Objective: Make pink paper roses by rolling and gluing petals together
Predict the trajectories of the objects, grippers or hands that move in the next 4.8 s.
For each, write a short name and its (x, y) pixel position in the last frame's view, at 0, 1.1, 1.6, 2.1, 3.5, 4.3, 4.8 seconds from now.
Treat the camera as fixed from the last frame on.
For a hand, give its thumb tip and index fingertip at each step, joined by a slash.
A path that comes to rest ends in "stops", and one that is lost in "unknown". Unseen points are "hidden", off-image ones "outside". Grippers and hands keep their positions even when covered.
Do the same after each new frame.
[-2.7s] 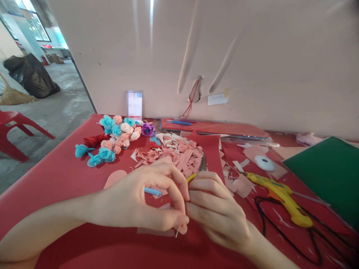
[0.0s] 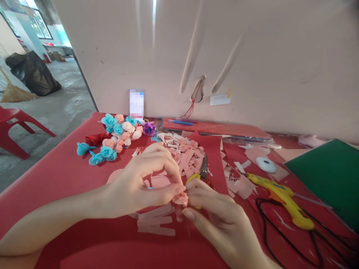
pink paper rose on a thin stem: (181, 199) (194, 211) (192, 192) (191, 177) (158, 198) stops
left hand: (179, 184)/(174, 191) (192, 215)/(195, 206) (185, 192)/(192, 194) (185, 176)/(187, 177) (136, 176)/(136, 180) (135, 178)/(136, 184) (137, 179)/(138, 177)
right hand: (179, 203)/(182, 227) (191, 212)/(195, 242) (185, 192)/(177, 202) (191, 181)/(184, 191) (162, 201)/(160, 216) (160, 202)/(162, 218) (160, 203)/(163, 218)

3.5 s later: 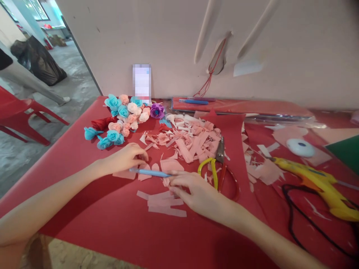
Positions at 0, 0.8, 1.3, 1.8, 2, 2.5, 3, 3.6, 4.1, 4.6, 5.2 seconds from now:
pink paper rose on a thin stem: (168, 182) (167, 182) (167, 182) (167, 183) (167, 183) (167, 182) (168, 175) (176, 165) (171, 168) (172, 166) (212, 179)
pink paper petal: (144, 167) (145, 168) (145, 167) (145, 165) (145, 164) (144, 162) (144, 161) (159, 163) (157, 159) (156, 156) (187, 171)
left hand: (145, 160)/(145, 164) (144, 162)/(145, 167) (146, 163)/(146, 161) (145, 162)/(143, 163) (144, 157)/(143, 159) (142, 155)/(140, 157) (143, 153)/(141, 156) (153, 157)/(152, 156) (151, 153)/(150, 153) (149, 150)/(148, 150) (182, 178)/(179, 161)
right hand: (173, 185)/(171, 199) (171, 186)/(173, 201) (171, 186)/(174, 201) (171, 186)/(173, 202) (171, 186)/(173, 202) (171, 185)/(174, 201) (171, 179)/(176, 195) (174, 168)/(174, 181) (170, 173)/(170, 183) (172, 170)/(171, 181) (201, 178)/(198, 195)

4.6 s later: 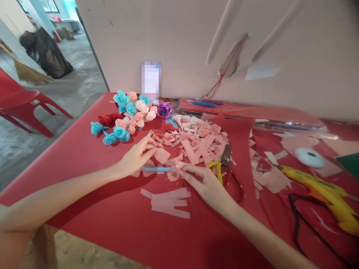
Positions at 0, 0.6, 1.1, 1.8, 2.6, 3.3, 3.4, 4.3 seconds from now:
pink paper rose on a thin stem: (179, 167) (227, 182) (255, 222) (239, 204) (230, 179) (234, 161) (238, 158) (231, 174)
pink paper petal: (162, 155) (199, 172) (242, 189) (242, 185) (222, 169) (219, 158) (225, 158) (222, 175)
left hand: (156, 149)/(155, 149) (194, 179)/(191, 162) (235, 195)/(269, 202) (233, 197)/(281, 203) (227, 182)/(240, 192) (220, 167)/(236, 173) (210, 156)/(222, 159) (227, 181)/(201, 172)
right hand: (179, 170)/(177, 181) (214, 181)/(211, 197) (247, 191)/(233, 200) (229, 183)/(220, 195) (227, 176)/(220, 184) (225, 172)/(222, 179) (230, 171)/(226, 178) (219, 182)/(223, 178)

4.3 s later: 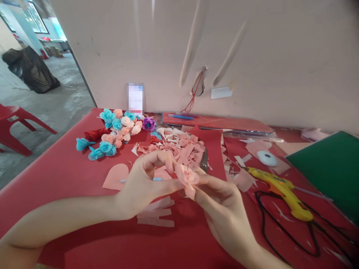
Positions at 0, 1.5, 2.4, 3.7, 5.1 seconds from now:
pink paper rose on a thin stem: (191, 178) (166, 216) (167, 216) (183, 191) (173, 192)
pink paper petal: (185, 179) (163, 217) hidden (177, 189) hidden
left hand: (189, 183)/(168, 178) (168, 204)/(165, 210) (165, 211)/(155, 220) (170, 192)/(192, 177) (171, 205)/(196, 185)
right hand: (185, 186)/(186, 182) (171, 221)/(163, 212) (169, 221)/(168, 219) (184, 200)/(187, 203) (190, 196)/(180, 203)

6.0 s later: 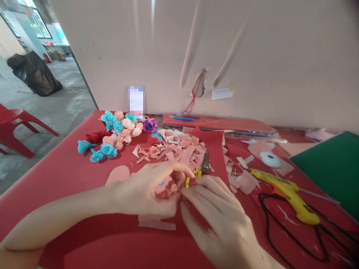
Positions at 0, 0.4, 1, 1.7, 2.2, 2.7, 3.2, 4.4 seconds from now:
pink paper rose on a thin stem: (172, 190) (186, 185) (178, 216) (186, 232) (188, 234) (183, 238) (186, 231) (185, 234)
left hand: (173, 196)/(191, 180) (172, 171)/(185, 172) (179, 197)/(183, 207) (186, 224)/(174, 221) (184, 228)/(176, 226) (182, 225)/(175, 226) (185, 220)/(181, 221) (184, 218)/(177, 220)
right hand: (188, 196)/(179, 204) (195, 183)/(186, 200) (184, 196)/(179, 220) (184, 219)/(186, 238) (185, 223)/(183, 238) (180, 225)/(181, 241) (186, 220)/(184, 231) (184, 218)/(184, 233)

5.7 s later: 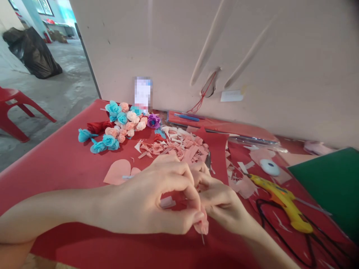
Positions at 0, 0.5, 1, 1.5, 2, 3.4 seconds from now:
pink paper rose on a thin stem: (201, 223) (200, 226) (209, 201) (211, 203) (213, 216) (203, 205)
left hand: (191, 214)/(193, 222) (193, 213)/(195, 217) (191, 189)/(191, 190) (200, 195)/(188, 193) (190, 196)/(201, 208) (192, 188)/(194, 200)
right hand: (203, 208)/(189, 223) (203, 211)/(197, 227) (205, 199)/(196, 218) (206, 202)/(198, 216) (206, 202)/(188, 214) (195, 212)/(198, 215)

